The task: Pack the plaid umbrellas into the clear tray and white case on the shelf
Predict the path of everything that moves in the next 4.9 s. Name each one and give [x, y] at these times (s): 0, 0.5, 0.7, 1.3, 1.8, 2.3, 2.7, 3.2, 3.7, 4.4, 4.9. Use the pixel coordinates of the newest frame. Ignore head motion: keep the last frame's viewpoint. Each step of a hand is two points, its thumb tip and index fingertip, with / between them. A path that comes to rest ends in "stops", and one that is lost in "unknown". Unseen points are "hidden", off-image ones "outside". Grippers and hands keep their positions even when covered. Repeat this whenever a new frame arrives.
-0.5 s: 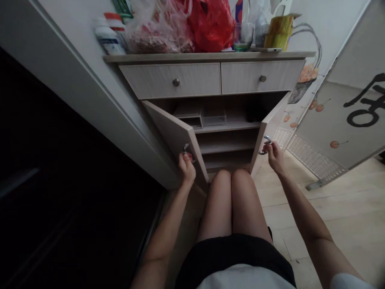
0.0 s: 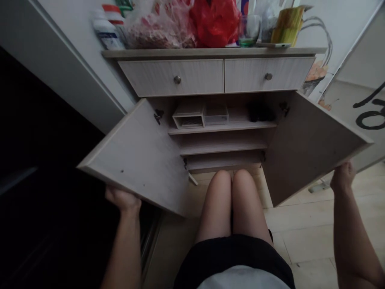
left cabinet door: [143, 159] [126, 162] stops
right cabinet door: [294, 139] [314, 145] [309, 139] stops
clear plastic tray: [217, 113] [217, 113] [217, 113] [215, 113] [230, 132] [226, 162] [223, 174] stops
black plaid folded umbrella: hidden hidden hidden hidden hidden hidden [253, 110] [252, 111] [249, 111] [231, 158] [221, 166]
left hand: [114, 177]/[121, 179] [80, 189]/[94, 176] [105, 198]/[89, 189] [162, 192]/[163, 187] [208, 154]/[211, 152] [205, 171]/[210, 174] [199, 175]/[205, 175] [196, 172]/[205, 177] [198, 171]/[208, 176] stops

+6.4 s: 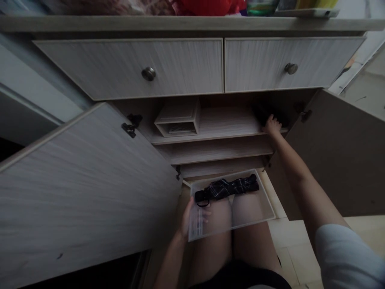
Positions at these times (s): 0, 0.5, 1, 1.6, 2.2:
blue plaid folded umbrella: [263, 116] [256, 134] [235, 207] [228, 204] [227, 202]
right hand: [262, 127]/[273, 116] [265, 142]/[262, 139] [260, 213]/[248, 198] [253, 208]/[240, 198] [249, 200]/[241, 197]

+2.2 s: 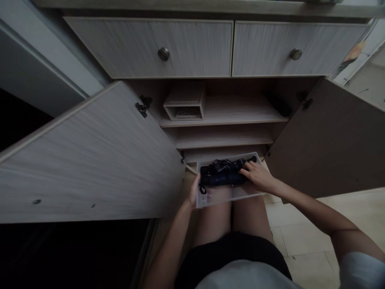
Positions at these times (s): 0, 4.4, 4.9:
clear plastic tray: [231, 181] [237, 171] [239, 171]
black plaid folded umbrella: [227, 165] [233, 158] [236, 159]
blue plaid folded umbrella: [227, 178] [234, 170] [237, 171]
navy and white plaid folded umbrella: [279, 104] [234, 185] [237, 184]
left hand: [199, 174]/[213, 179] [200, 160]/[213, 160] [175, 125]/[167, 123]
right hand: [247, 177]/[239, 175] [260, 168]/[253, 157] [262, 170]/[256, 160]

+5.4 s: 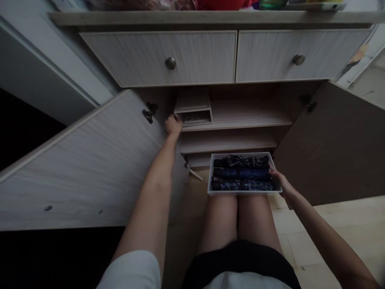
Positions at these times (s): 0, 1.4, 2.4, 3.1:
clear plastic tray: hidden [244, 174] [248, 186] [244, 187]
white plastic case: [194, 108] [201, 114] stops
black plaid folded umbrella: hidden [242, 162] [234, 185] [230, 191]
blue plaid folded umbrella: hidden [243, 173] [246, 184] [242, 187]
navy and white plaid folded umbrella: hidden [244, 183] [259, 182] [254, 182]

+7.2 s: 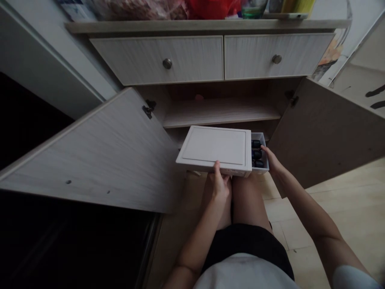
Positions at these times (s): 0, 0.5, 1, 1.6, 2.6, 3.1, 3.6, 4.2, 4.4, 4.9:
white plastic case: [215, 149] [220, 150] [225, 155] [231, 161] [225, 116] [223, 110] [221, 105] [219, 101] stops
left hand: [217, 161]/[216, 160] [225, 162]/[222, 160] [194, 164]/[198, 161] [202, 167]/[209, 167] [198, 120]/[201, 121] [202, 116]/[194, 112] [216, 120]/[212, 108] [214, 109]/[211, 99] stops
right hand: [259, 146]/[252, 150] [252, 143]/[240, 146] unknown

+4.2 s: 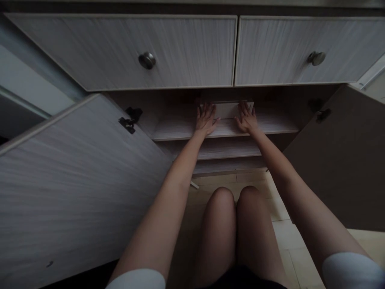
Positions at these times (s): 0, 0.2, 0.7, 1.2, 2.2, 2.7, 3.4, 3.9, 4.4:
left cabinet door: [78, 191] [78, 191] [78, 191] [78, 191] [78, 191] [89, 197] [168, 158] [188, 143] [187, 138]
right cabinet door: [348, 161] [348, 161] [348, 161] [348, 161] [348, 161] [351, 163] [308, 146] [278, 138] [274, 134]
left hand: [219, 119]/[215, 106] [219, 118]/[215, 105] [218, 120]/[214, 105] [223, 154]/[225, 150] [149, 247]/[153, 252] outside/[25, 249] [186, 201]/[187, 200] [224, 150]/[224, 152] [228, 137]/[226, 137]
right hand: [234, 117]/[237, 105] [234, 117]/[237, 105] [231, 119]/[237, 106] [238, 159]/[234, 155] [340, 234]/[333, 234] outside [321, 199]/[306, 193] [251, 151]/[249, 153] [241, 135]/[240, 135]

